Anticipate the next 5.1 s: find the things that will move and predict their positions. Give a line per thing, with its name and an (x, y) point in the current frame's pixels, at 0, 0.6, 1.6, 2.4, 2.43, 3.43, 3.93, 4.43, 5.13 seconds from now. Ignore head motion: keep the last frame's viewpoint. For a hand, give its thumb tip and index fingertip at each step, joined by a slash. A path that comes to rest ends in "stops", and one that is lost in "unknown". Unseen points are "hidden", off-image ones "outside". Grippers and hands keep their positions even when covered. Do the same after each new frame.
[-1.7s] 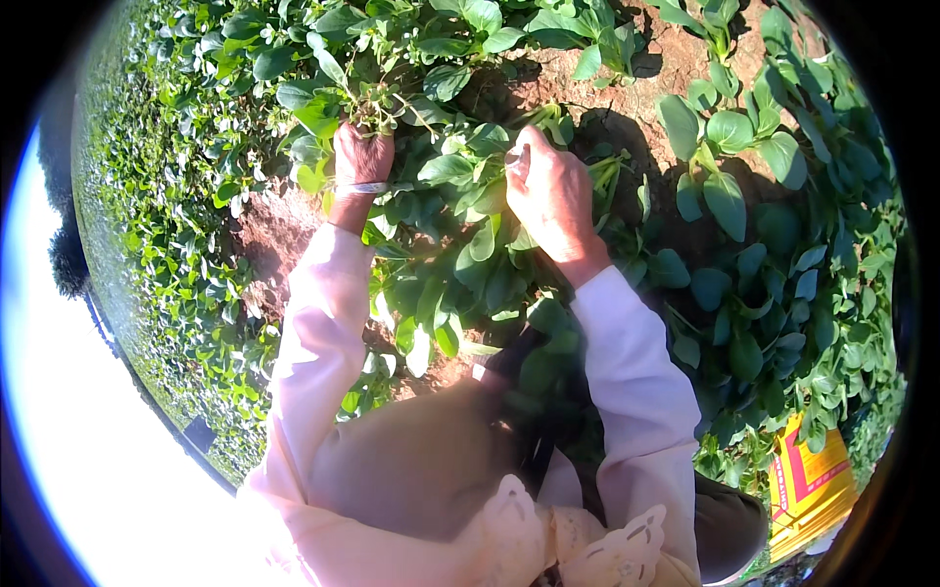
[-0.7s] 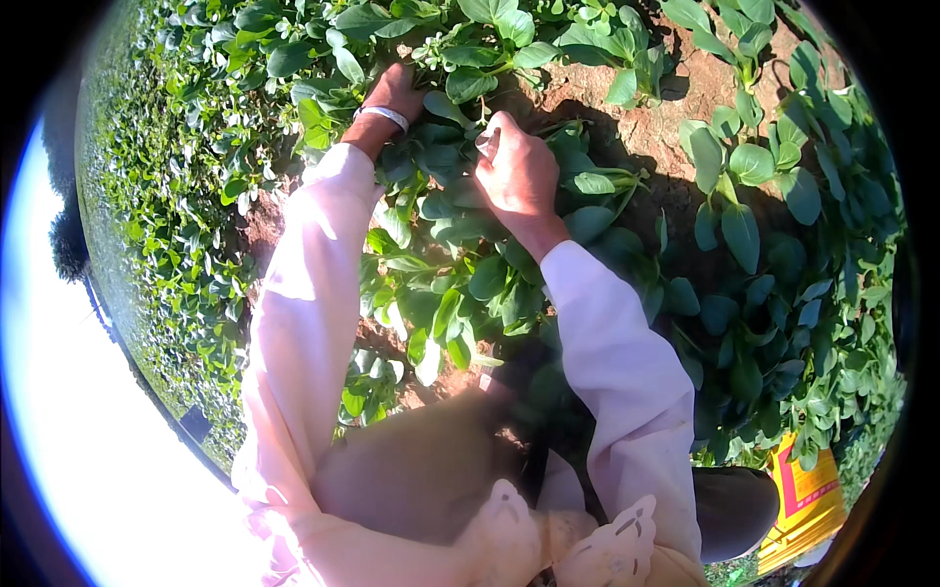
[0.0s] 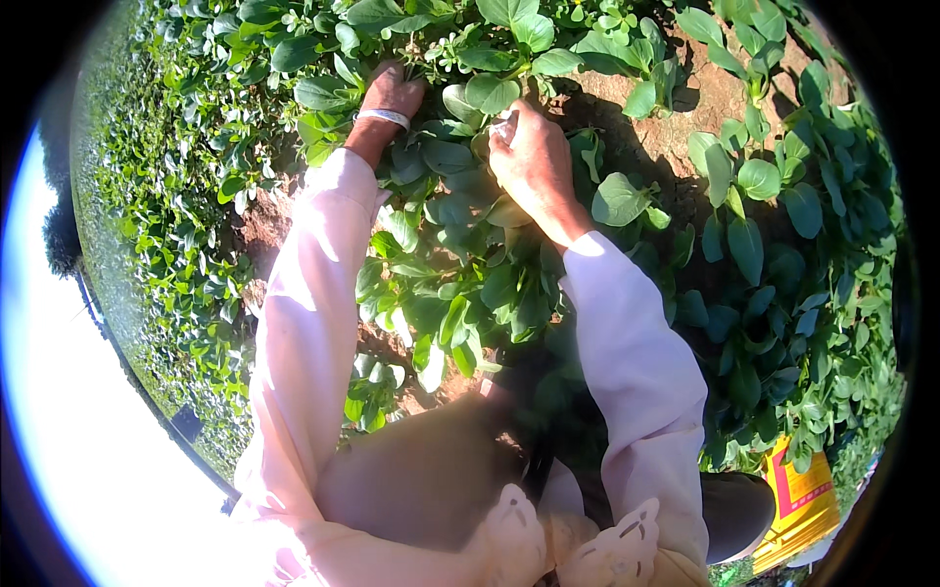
small metal weeding hoe: (502, 123) (514, 130) (566, 238) (579, 222) (579, 222) (627, 196) (527, 98) (699, 212) (695, 262)
bunch of thin-stemmed weeds: (426, 66) (453, 51) (546, 100) (542, 109) (540, 103) (462, 66) (477, 89) (495, 81) (432, 90)
left hand: (420, 83)/(407, 74) (439, 65)/(441, 41) (515, 107)/(514, 98) (511, 103)/(526, 91) (509, 98)/(520, 86) (428, 65)/(427, 47) (457, 75)/(470, 50) (470, 67)/(471, 42) (431, 92)/(435, 75)
right hand: (496, 135)/(506, 126) (512, 147)/(523, 134) (565, 256)/(581, 239) (580, 253)/(595, 250) (580, 253)/(595, 250) (634, 235)/(650, 239) (525, 116)/(531, 109) (706, 255)/(721, 278) (701, 286)/(715, 295)

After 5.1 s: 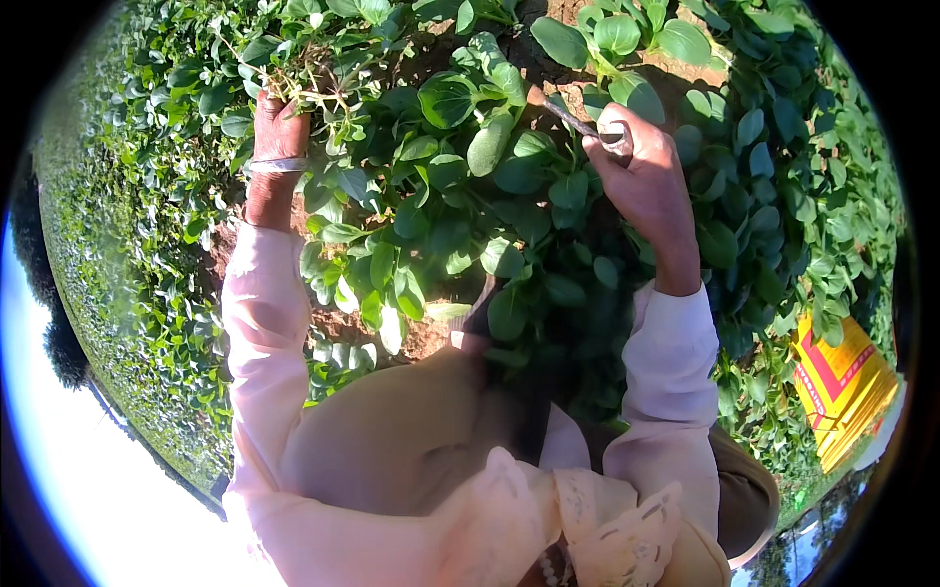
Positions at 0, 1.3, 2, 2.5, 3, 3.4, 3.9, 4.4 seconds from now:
small metal weeding hoe: (573, 122) (534, 135) (525, 152) (535, 156) (554, 177) (544, 169) (536, 159) (519, 155)
bunch of thin-stemmed weeds: (311, 88) (408, 243) (430, 243) (445, 184) (461, 143) (452, 108) (449, 104) (417, 118)
left hand: (310, 90)/(311, 77) (380, 263)/(398, 223) (403, 253)/(414, 211) (418, 155)/(437, 138) (449, 102)/(449, 103) (430, 97)/(433, 92) (436, 100)/(427, 92) (388, 134)/(394, 109)
right hand: (592, 141)/(612, 144) (563, 157)/(587, 175) (553, 185)/(574, 203) (557, 183)/(577, 203) (559, 182)/(578, 203) (556, 180)/(577, 202) (555, 180)/(576, 202) (534, 183)/(551, 184)

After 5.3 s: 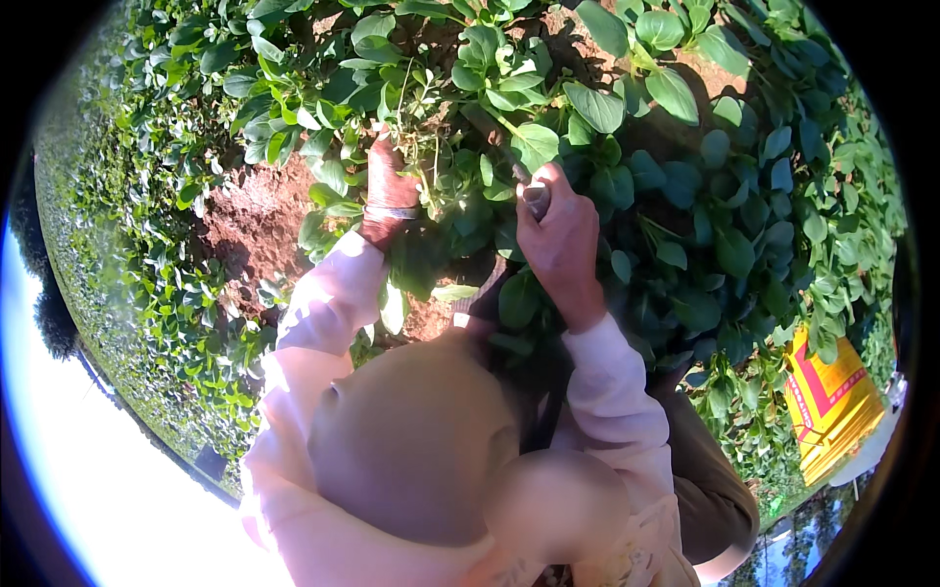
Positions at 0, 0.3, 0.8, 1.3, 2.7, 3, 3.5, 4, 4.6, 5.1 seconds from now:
small metal weeding hoe: (521, 176) (558, 157) (548, 132) (550, 132) (531, 133) (518, 131) (512, 119) (508, 145) (513, 151) (505, 156)
bunch of thin-stemmed weeds: (426, 144) (452, 112) (468, 175) (490, 173) (437, 148) (472, 127) (331, 152) (439, 131) (354, 151) (420, 116)
left hand: (434, 148)/(426, 120) (456, 122)/(457, 93) (452, 175)/(481, 131) (465, 170)/(496, 127) (425, 137)/(413, 116) (448, 117)/(461, 84) (338, 138)/(344, 130) (408, 137)/(407, 116) (345, 131)/(356, 119) (394, 114)/(390, 96)
right hand: (523, 206)/(535, 186) (595, 193)/(618, 211) (571, 149)/(593, 152) (578, 148)/(608, 161) (545, 153)/(556, 144) (530, 142)/(534, 137) (561, 156)/(590, 162) (528, 168)/(531, 159) (537, 168)/(545, 157) (509, 174)/(518, 160)

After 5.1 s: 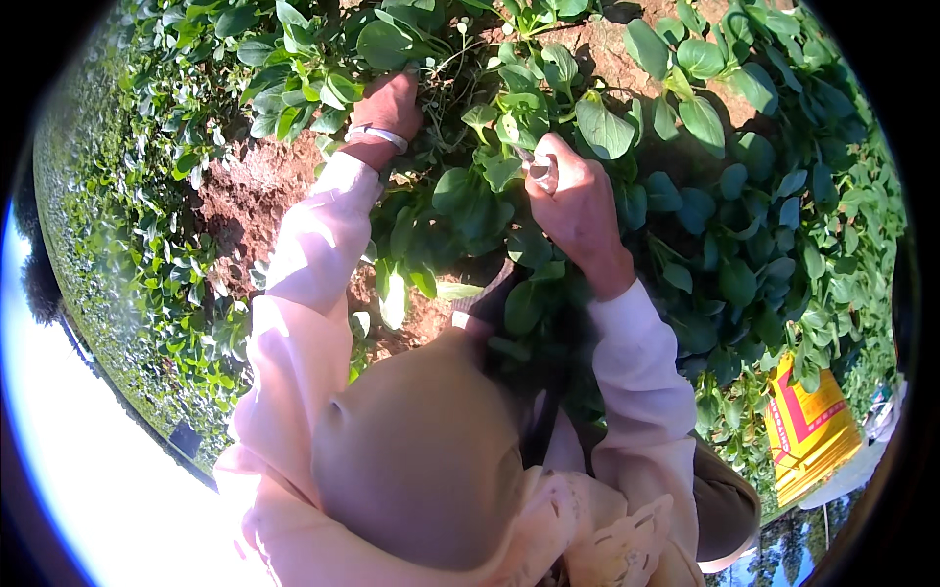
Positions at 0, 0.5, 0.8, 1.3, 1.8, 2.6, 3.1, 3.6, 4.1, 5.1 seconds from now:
small metal weeding hoe: (529, 160) (542, 162) (575, 173) (480, 86) (462, 96) (417, 109) (419, 100) (413, 91) (563, 119) (405, 93)
bunch of thin-stemmed weeds: (438, 106) (310, 127) (341, 159) (399, 172) (377, 168) (369, 102) (357, 84) (340, 72) (473, 97) (259, 195)
left hand: (411, 100)/(408, 81) (329, 109)/(336, 96) (343, 161)/(332, 134) (375, 188)/(381, 164) (351, 177)/(357, 147) (346, 67)/(350, 66) (342, 92)/(339, 72) (325, 87)/(316, 70) (439, 99)/(440, 89) (266, 215)/(250, 200)
right hand: (531, 178)/(542, 165) (558, 171)/(566, 164) (604, 189)/(617, 183) (500, 116)/(515, 112) (494, 130)/(507, 120) (424, 119)/(431, 108) (438, 118)/(442, 108) (421, 104)/(425, 96) (589, 145)/(606, 153) (440, 109)/(461, 106)

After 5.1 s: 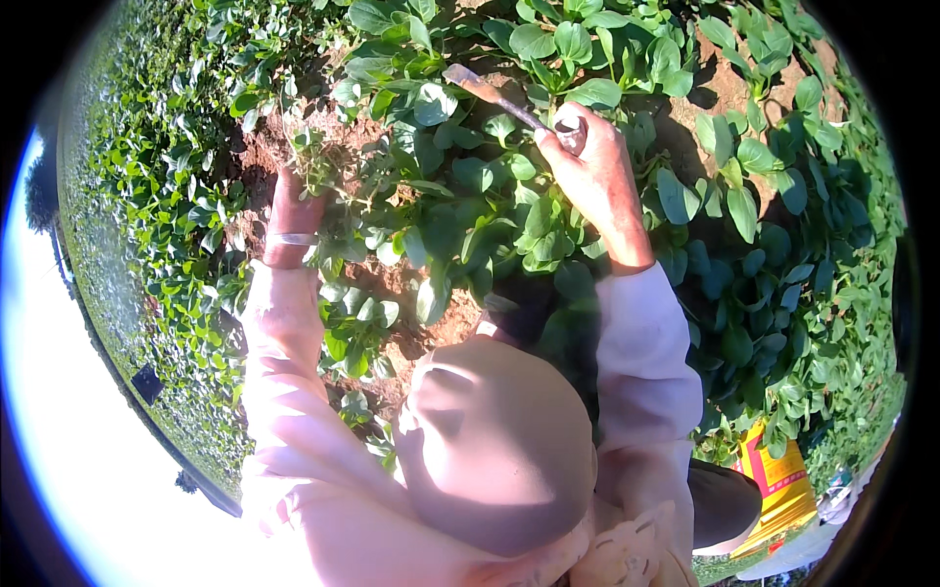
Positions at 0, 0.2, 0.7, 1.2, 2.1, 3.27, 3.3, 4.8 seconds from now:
small metal weeding hoe: (517, 112) (508, 139) (524, 69) (591, 47) (672, 84) (638, 64) (641, 68) (646, 75)
bunch of thin-stemmed weeds: (323, 158) (325, 181) (329, 162) (399, 143) (613, 107) (587, 77) (588, 78) (512, 22)
left hand: (325, 181)/(311, 161) (317, 200)/(308, 187) (311, 189)/(313, 159) (385, 158)/(383, 125) (572, 96)/(600, 76) (557, 82)/(553, 73) (559, 78)/(555, 70) (495, 24)/(501, 1)
right hand: (544, 138)/(562, 141) (535, 155)/(548, 151) (545, 92)/(567, 98) (596, 71)/(611, 82) (685, 120)/(700, 136) (624, 69)/(634, 68) (629, 73)/(639, 72) (637, 88)/(652, 87)

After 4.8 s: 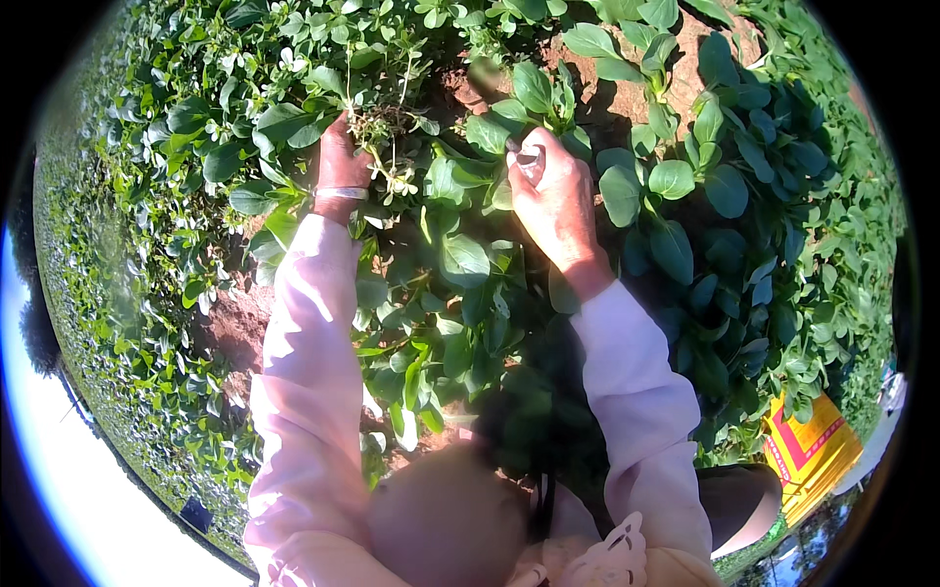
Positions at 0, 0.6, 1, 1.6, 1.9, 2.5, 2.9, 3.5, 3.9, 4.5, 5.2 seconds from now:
small metal weeding hoe: (517, 150) (480, 126) (488, 127) (472, 159) (451, 141) (571, 162) (575, 130) (583, 133) (596, 97) (592, 72) (585, 62)
bunch of thin-stemmed weeds: (382, 132) (441, 117) (439, 116) (414, 144) (413, 116) (481, 141) (500, 114) (511, 122) (527, 56) (478, 41) (462, 38)
left hand: (367, 144)/(363, 114) (408, 98)/(412, 74) (420, 94)/(416, 90) (389, 141)/(398, 107) (385, 101)/(384, 92) (450, 125)/(470, 97) (483, 79)/(482, 69) (489, 93)/(499, 80) (497, 45)/(506, 32) (474, 50)/(461, 36) (465, 55)/(458, 48)
right hand: (512, 170)/(527, 161) (473, 141)/(486, 134) (484, 144)/(496, 135) (480, 181)/(489, 170) (452, 150)/(463, 138) (577, 190)/(591, 190) (560, 131)/(572, 143) (571, 134)/(580, 142) (587, 110)/(601, 101) (585, 87)/(592, 81) (581, 75)/(584, 72)

